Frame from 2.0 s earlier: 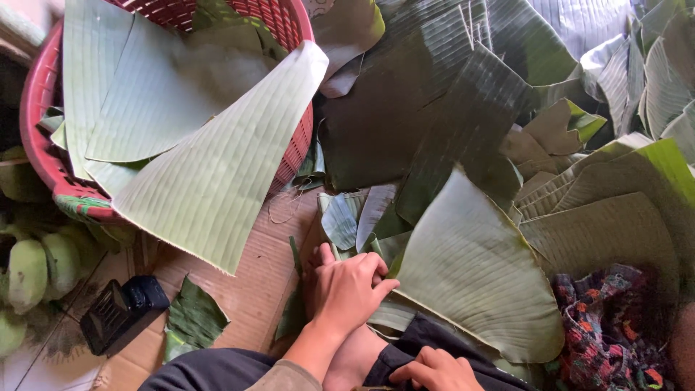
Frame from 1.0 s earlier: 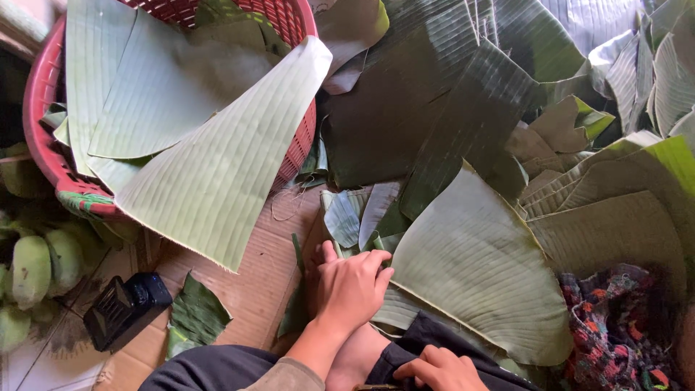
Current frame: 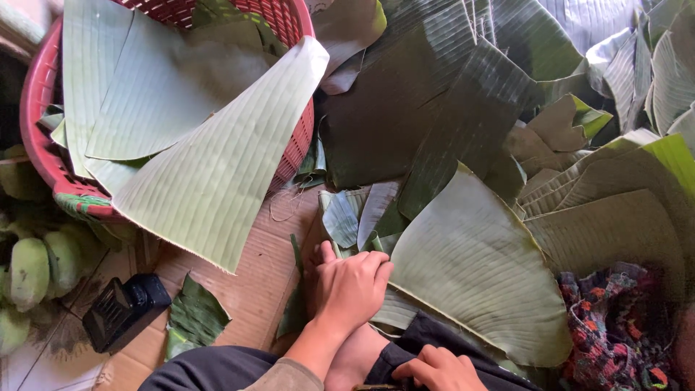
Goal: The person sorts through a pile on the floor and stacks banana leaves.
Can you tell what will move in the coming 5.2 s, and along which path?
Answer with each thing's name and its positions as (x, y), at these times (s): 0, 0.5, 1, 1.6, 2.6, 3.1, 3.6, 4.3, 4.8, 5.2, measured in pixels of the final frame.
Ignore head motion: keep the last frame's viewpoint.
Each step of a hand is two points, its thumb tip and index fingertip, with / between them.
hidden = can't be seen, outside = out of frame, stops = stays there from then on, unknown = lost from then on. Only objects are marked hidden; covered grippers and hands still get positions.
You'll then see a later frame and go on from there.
right hand: (418, 385)/(400, 376) (418, 384)/(400, 374) (408, 389)/(393, 377) (402, 386)/(392, 375) (385, 375)/(388, 375) (383, 379)/(388, 376) (386, 378)/(389, 377) (395, 387)/(390, 379) stops

